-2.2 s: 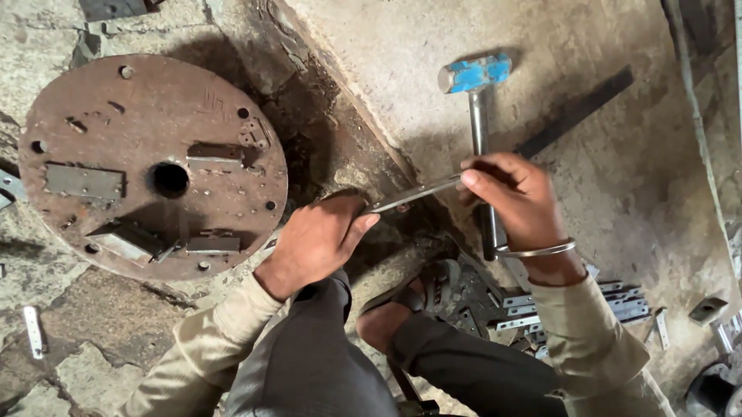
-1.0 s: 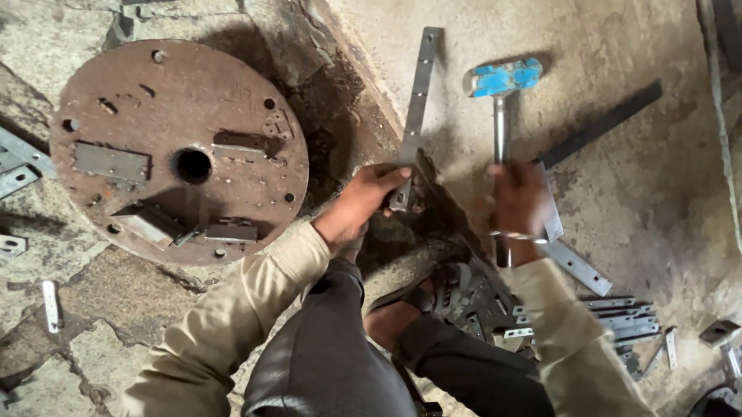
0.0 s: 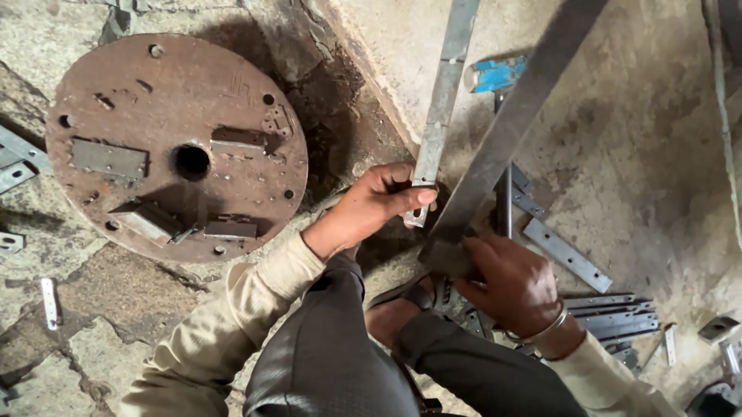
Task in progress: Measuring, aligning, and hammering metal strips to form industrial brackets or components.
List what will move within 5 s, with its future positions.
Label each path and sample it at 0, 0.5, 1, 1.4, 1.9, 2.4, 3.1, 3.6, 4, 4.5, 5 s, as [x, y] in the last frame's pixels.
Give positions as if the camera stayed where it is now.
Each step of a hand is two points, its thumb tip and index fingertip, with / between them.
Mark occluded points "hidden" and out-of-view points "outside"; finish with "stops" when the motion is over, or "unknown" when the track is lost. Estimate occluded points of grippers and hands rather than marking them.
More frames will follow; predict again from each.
long perforated metal strip: [443, 98] [467, 104] [477, 75] [472, 91] [479, 86] [487, 83] [488, 83] [485, 84] [432, 79] [426, 118] [466, 97]
steel try square: [504, 139] [488, 141] [501, 108] [501, 120] [506, 120] [508, 116] [506, 116] [505, 116] [508, 132] [477, 145] [492, 118]
left hand: [428, 195]/[433, 197] [437, 209]/[427, 214] [432, 213]/[427, 214] [432, 216]/[429, 216] [432, 217]/[424, 217] [435, 219]/[434, 214] [434, 218]/[411, 218] [435, 215]/[415, 220] [393, 152]/[401, 148] [415, 179]/[418, 180] [429, 207]/[426, 205]

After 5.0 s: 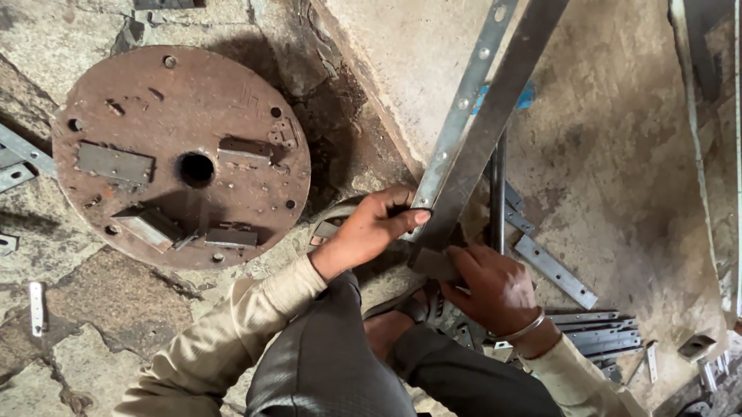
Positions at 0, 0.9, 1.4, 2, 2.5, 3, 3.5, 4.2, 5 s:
steel try square: [486, 133] [485, 141] [481, 148] [564, 144] [586, 165] [600, 147] stops
short perforated metal strip: [517, 220] [517, 220] [517, 220] [517, 220] [517, 220] [517, 220] [517, 220] [554, 202] [423, 109]
left hand: [426, 218]/[422, 216] [427, 221]/[421, 220] [425, 223]/[424, 216] outside [337, 153]/[349, 156] [345, 150]/[353, 154] [332, 155]/[341, 158] [365, 164]/[369, 173] [388, 148]/[393, 154]
right hand: [444, 284]/[451, 250] [445, 287]/[450, 251] [443, 287]/[448, 254] [495, 216]/[516, 203] [537, 191]/[553, 189] [531, 253]/[544, 233] [530, 253]/[540, 233] [543, 213]/[546, 211] [421, 141]/[441, 127]

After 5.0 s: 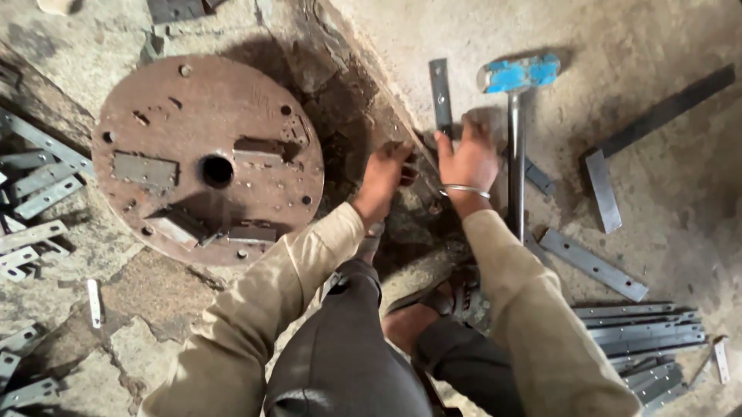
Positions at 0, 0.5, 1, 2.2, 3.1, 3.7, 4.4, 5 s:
blue-headed hammer: [516, 133] [518, 135] [523, 142] [490, 166] [516, 166] [512, 172] [482, 153] [503, 143]
short perforated metal strip: [442, 102] [433, 119] [433, 126] [432, 121] [452, 111] [438, 110] [425, 112] [450, 128]
left hand: [406, 144]/[412, 150] [418, 131]/[432, 145] [415, 136]/[399, 134] [420, 135]/[406, 146] [444, 115]/[440, 109] [416, 125]/[396, 135] [406, 125]/[391, 136] [440, 138]/[453, 148]
right hand: [440, 136]/[462, 119] [488, 157]/[509, 147] [505, 182]/[525, 182] [485, 195]/[479, 211] [502, 185]/[495, 203] [502, 199]/[489, 217] [494, 181]/[495, 190] [492, 169]/[498, 181]

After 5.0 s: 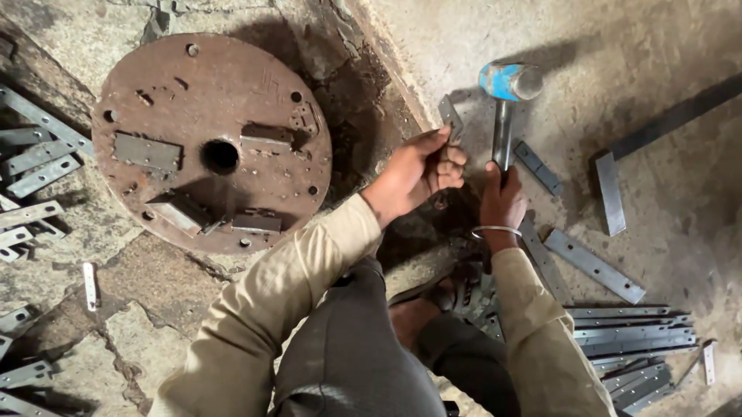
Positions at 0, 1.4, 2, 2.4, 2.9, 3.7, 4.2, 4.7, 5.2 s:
blue-headed hammer: [502, 139] [500, 134] [478, 126] [485, 141] [502, 151] [515, 156] [504, 158] [498, 145] [495, 146]
short perforated metal strip: [450, 120] [436, 61] [436, 57] [432, 63] [442, 69] [435, 82] [428, 94] [433, 99] [440, 88]
left hand: [440, 131]/[453, 141] [438, 26]/[429, 19] [437, 26]/outside [433, 26]/outside [435, 106]/[418, 79] [422, 115]/[412, 127] [417, 124]/[408, 133] [428, 113]/[434, 128] [435, 97]/[449, 111]
right hand: [491, 165]/[496, 176] [490, 156]/[487, 176] [482, 162]/[477, 179] [481, 163]/[479, 175] [489, 174]/[483, 191] [501, 183]/[491, 191] [488, 181]/[483, 189] [488, 171]/[486, 185] [486, 171]/[487, 186]

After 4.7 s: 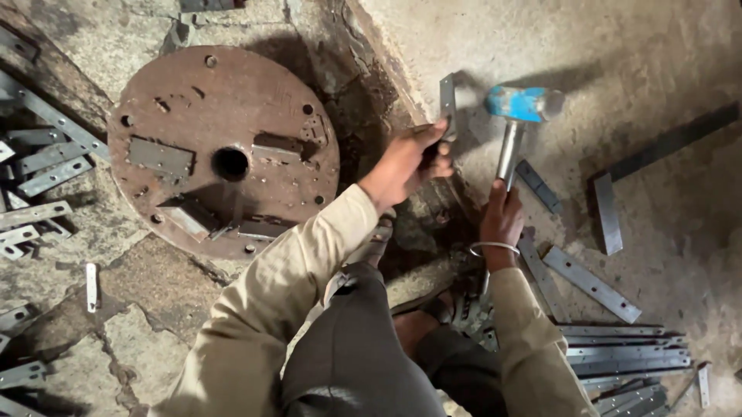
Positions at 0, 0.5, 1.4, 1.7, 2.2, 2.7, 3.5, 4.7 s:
blue-headed hammer: [508, 156] [505, 158] [507, 164] [497, 158] [493, 143] [509, 147] [508, 150] [517, 153]
left hand: [442, 122]/[448, 137] [450, 106]/[463, 120] [434, 136]/[428, 151] [431, 133]/[423, 144] [428, 145]/[419, 157] [447, 121]/[460, 135] [445, 123]/[457, 132] [404, 129]/[410, 114]
right hand: [497, 181]/[495, 195] [495, 181]/[495, 196] [503, 192]/[490, 209] [495, 182]/[491, 194] [493, 172]/[488, 192] [499, 174]/[497, 188] [499, 175]/[495, 191] [511, 186]/[497, 204]

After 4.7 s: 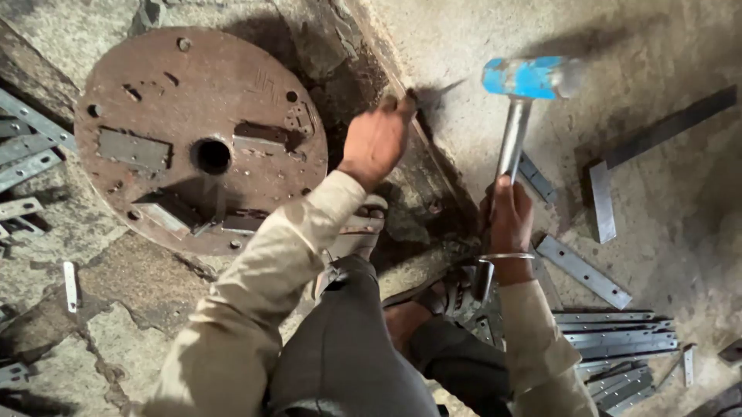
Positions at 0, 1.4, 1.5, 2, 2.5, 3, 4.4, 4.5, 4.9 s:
blue-headed hammer: [512, 145] [496, 145] [488, 133] [495, 130] [499, 141] [509, 153] [494, 137] [470, 137] [534, 105]
short perforated metal strip: [434, 97] [429, 106] [427, 110] [428, 101] [490, 49] [432, 92] [427, 96] [420, 101] [426, 116]
left hand: [394, 120]/[401, 104] [416, 106]/[409, 137] [415, 109]/[407, 139] [412, 111]/[407, 112] [464, 70]/[460, 46] [389, 123]/[402, 91] [402, 111]/[400, 127] [401, 113]/[398, 129] [415, 123]/[421, 140]
right hand: [507, 179]/[492, 197] [490, 175]/[483, 192] [488, 166]/[485, 187] [490, 171]/[485, 195] [493, 170]/[483, 189] [502, 186]/[493, 205] [485, 170]/[477, 186] [482, 168]/[473, 185] [534, 144]/[542, 147]

